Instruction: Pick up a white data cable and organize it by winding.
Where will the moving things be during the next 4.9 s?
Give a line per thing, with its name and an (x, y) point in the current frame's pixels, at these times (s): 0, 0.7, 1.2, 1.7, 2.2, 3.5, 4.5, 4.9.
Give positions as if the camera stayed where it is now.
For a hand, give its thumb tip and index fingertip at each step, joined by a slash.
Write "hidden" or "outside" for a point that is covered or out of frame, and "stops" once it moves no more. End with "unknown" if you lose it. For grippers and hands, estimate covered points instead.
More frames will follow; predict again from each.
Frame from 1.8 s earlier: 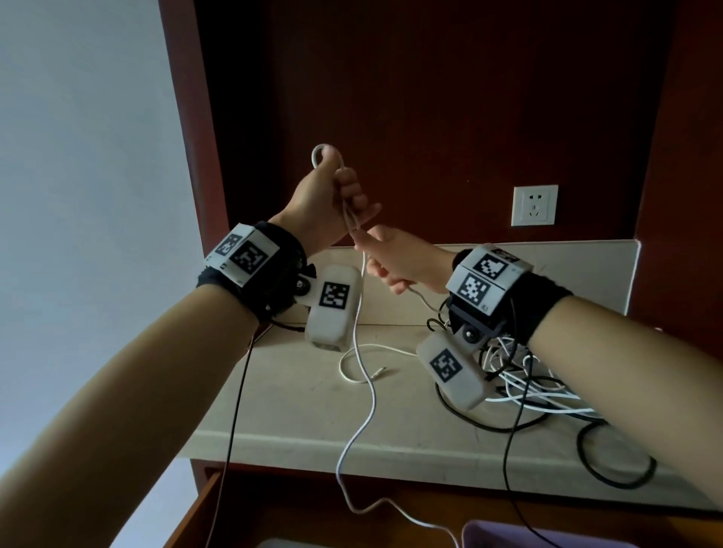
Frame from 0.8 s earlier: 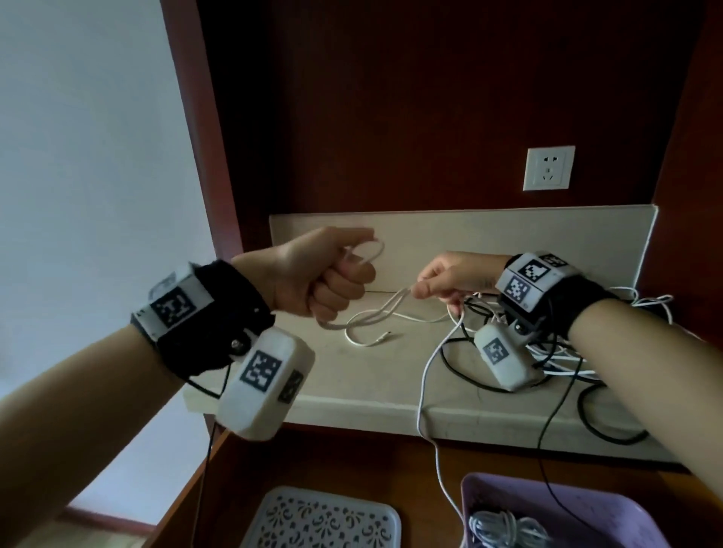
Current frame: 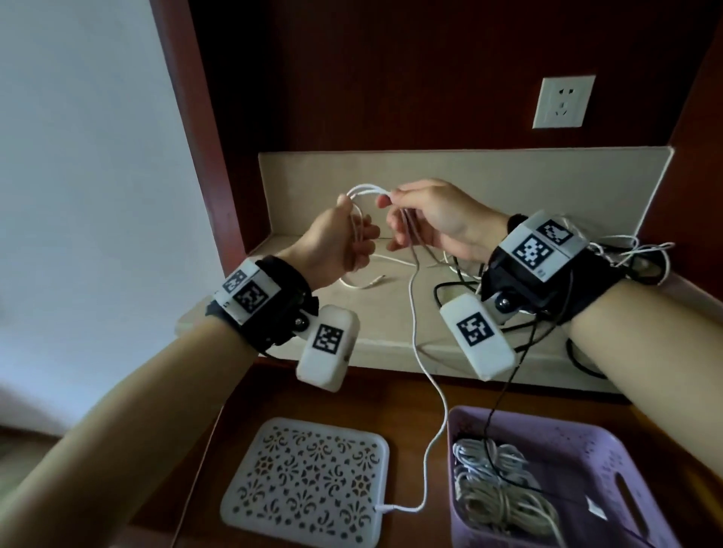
white USB data cable: (373, 191) (368, 241) (345, 205) (383, 241) (366, 217) (358, 225) (345, 251) (346, 231)
left hand: (345, 194)/(367, 220) (336, 187)/(343, 190) (288, 127)/(301, 155) (394, 213)/(369, 249) (365, 216)/(373, 246) (347, 169)/(339, 192) (359, 206)/(360, 239) (339, 183)/(316, 209)
right hand: (386, 196)/(377, 208) (385, 282)/(397, 306) (427, 247)/(445, 256) (413, 237)/(434, 247) (406, 212)/(396, 224) (419, 249)/(420, 260) (418, 230)/(406, 219) (433, 236)/(409, 244)

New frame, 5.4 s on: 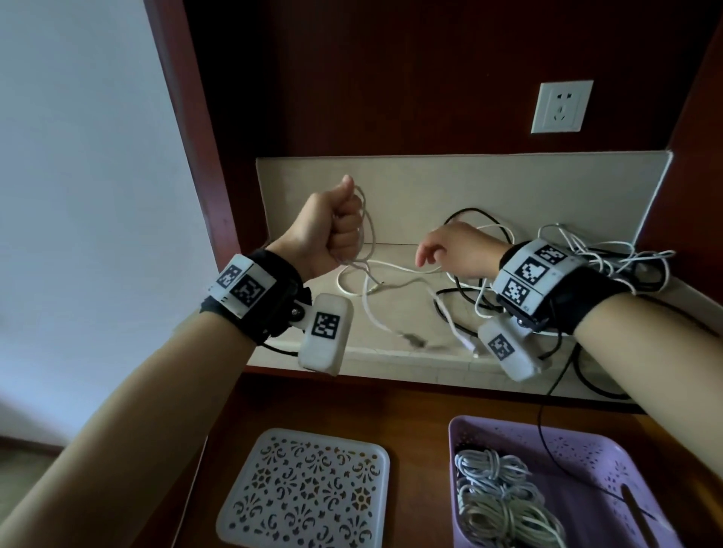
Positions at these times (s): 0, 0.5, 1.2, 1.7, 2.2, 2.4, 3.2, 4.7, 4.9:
white USB data cable: (366, 235) (380, 220) (373, 268) (381, 256) (374, 248) (365, 235) (368, 238) (363, 304) (395, 283)
left hand: (350, 178)/(340, 214) (355, 165)/(347, 202) (387, 219)/(357, 239) (391, 199)/(354, 230) (371, 211)/(373, 255) (358, 192)/(372, 240) (372, 208)/(366, 234) (401, 319)/(390, 321) (401, 314)/(385, 309)
right hand: (442, 247)/(418, 265) (381, 280)/(384, 284) (400, 245)/(415, 255) (425, 268)/(423, 265) (421, 201)/(414, 205) (380, 228)/(385, 218) (345, 267)/(350, 250) (393, 283)/(389, 278) (390, 286)/(396, 276)

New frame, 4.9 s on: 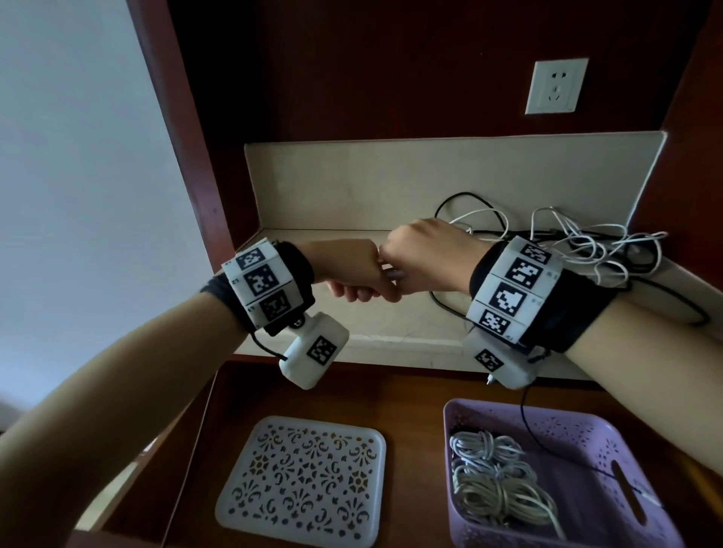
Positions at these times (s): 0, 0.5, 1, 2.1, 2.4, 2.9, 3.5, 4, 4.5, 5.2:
white USB data cable: (387, 269) (353, 215) (373, 247) (388, 247) (385, 235) (359, 233) (386, 231) (352, 206) (394, 266) (381, 235)
left hand: (394, 300)/(377, 295) (350, 251)/(339, 250) (361, 262)/(345, 260) (370, 267)/(356, 260) (376, 258)/(362, 257) (350, 264)/(335, 260) (379, 270)/(366, 263) (360, 240)/(354, 239) (369, 297)/(363, 284) (377, 219)/(375, 254)
right hand: (383, 272)/(388, 261) (409, 236)/(413, 251) (362, 191)/(363, 196) (380, 221)/(384, 227) (390, 233)/(388, 254) (400, 266)/(384, 269) (394, 236)/(392, 226) (384, 227)/(384, 236) (385, 226)/(387, 228) (386, 236)/(395, 245)

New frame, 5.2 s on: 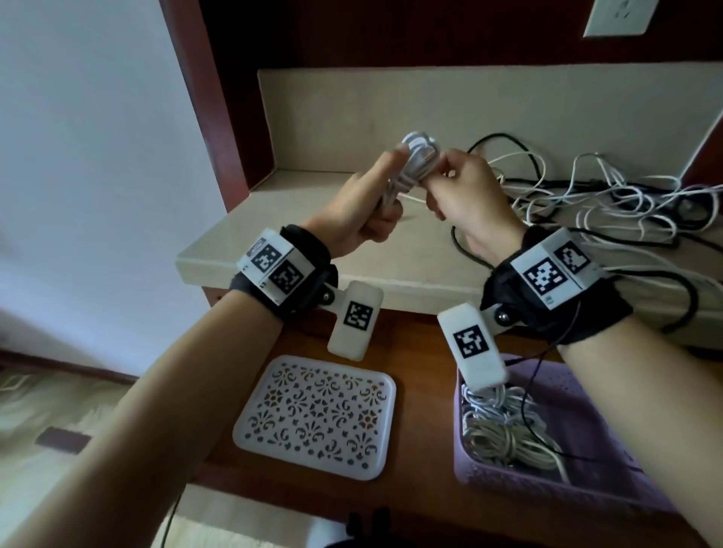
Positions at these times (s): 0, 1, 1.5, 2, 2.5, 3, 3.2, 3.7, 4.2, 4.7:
white USB data cable: (409, 167) (393, 247) (396, 264) (385, 264) (381, 269) (383, 272) (379, 269) (380, 268) (374, 266) (368, 264)
left hand: (406, 147)/(401, 187) (376, 233)/(383, 246) (380, 247)/(385, 245) (384, 252)/(382, 250) (367, 263)/(374, 262) (364, 246)/(370, 256) (365, 245)/(367, 254) (359, 253)/(359, 250) (357, 245)/(359, 252) (348, 249)/(361, 253)
right hand: (414, 170)/(424, 180) (403, 248)/(406, 249) (404, 248)/(399, 239) (395, 252)/(390, 227) (380, 254)/(384, 258) (380, 252)/(384, 256) (379, 250)/(381, 253) (375, 249)/(381, 257) (377, 250)/(379, 254) (377, 254)/(372, 255)

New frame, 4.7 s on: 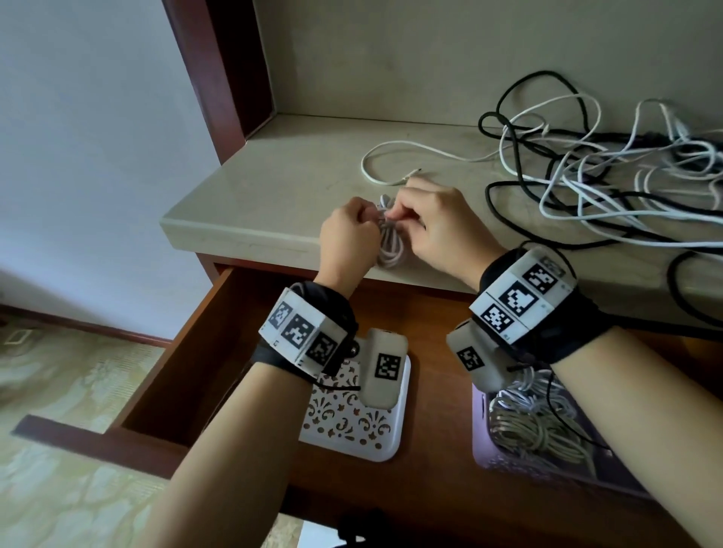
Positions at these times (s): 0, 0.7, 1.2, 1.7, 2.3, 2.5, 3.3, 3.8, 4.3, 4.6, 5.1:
white USB data cable: (389, 232) (394, 231) (400, 233) (402, 233) (401, 233) (403, 236) (400, 233) (397, 229) (398, 228) (395, 213) (555, 266)
left hand: (365, 213)/(381, 218) (383, 204)/(384, 217) (379, 211)/(383, 209) (384, 212)/(385, 213) (377, 216)/(383, 214) (378, 221)/(387, 217) (378, 216)/(383, 215) (377, 214)/(380, 215) (375, 200)/(388, 202) (424, 201)/(385, 204) (542, 290)/(543, 257)
right hand: (400, 221)/(395, 222) (402, 205)/(387, 207) (403, 206)/(405, 195) (390, 212)/(410, 206) (404, 207)/(400, 212) (401, 205)/(405, 209) (398, 204)/(412, 193) (394, 209)/(408, 201) (435, 221)/(421, 212) (459, 230)/(435, 227) (561, 289)/(550, 289)

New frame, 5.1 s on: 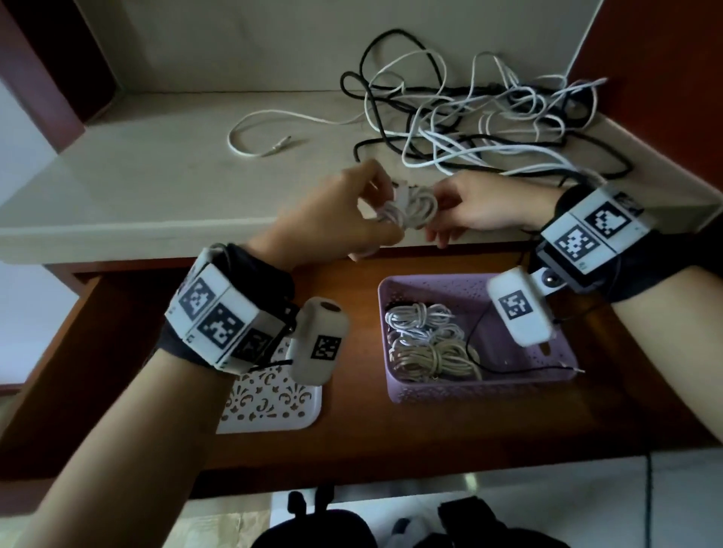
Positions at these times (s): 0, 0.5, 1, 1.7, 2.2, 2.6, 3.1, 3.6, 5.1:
white USB data cable: (408, 207) (448, 310) (436, 325) (431, 330) (426, 326) (426, 326) (426, 326) (426, 326) hidden
left hand: (400, 230)/(392, 199) (437, 316)/(437, 293) (425, 332)/(431, 323) (420, 335)/(428, 320) (428, 299)/(429, 301) (438, 213)/(438, 212) (445, 71)/(446, 89) (475, 87)/(471, 91) unknown
right hand: (423, 228)/(412, 229) (457, 309)/(447, 298) (448, 334)/(442, 329) (446, 328)/(443, 324) (448, 308)/(442, 309) (451, 257)/(449, 260) (551, 98)/(543, 111) (566, 113)/(561, 113) outside

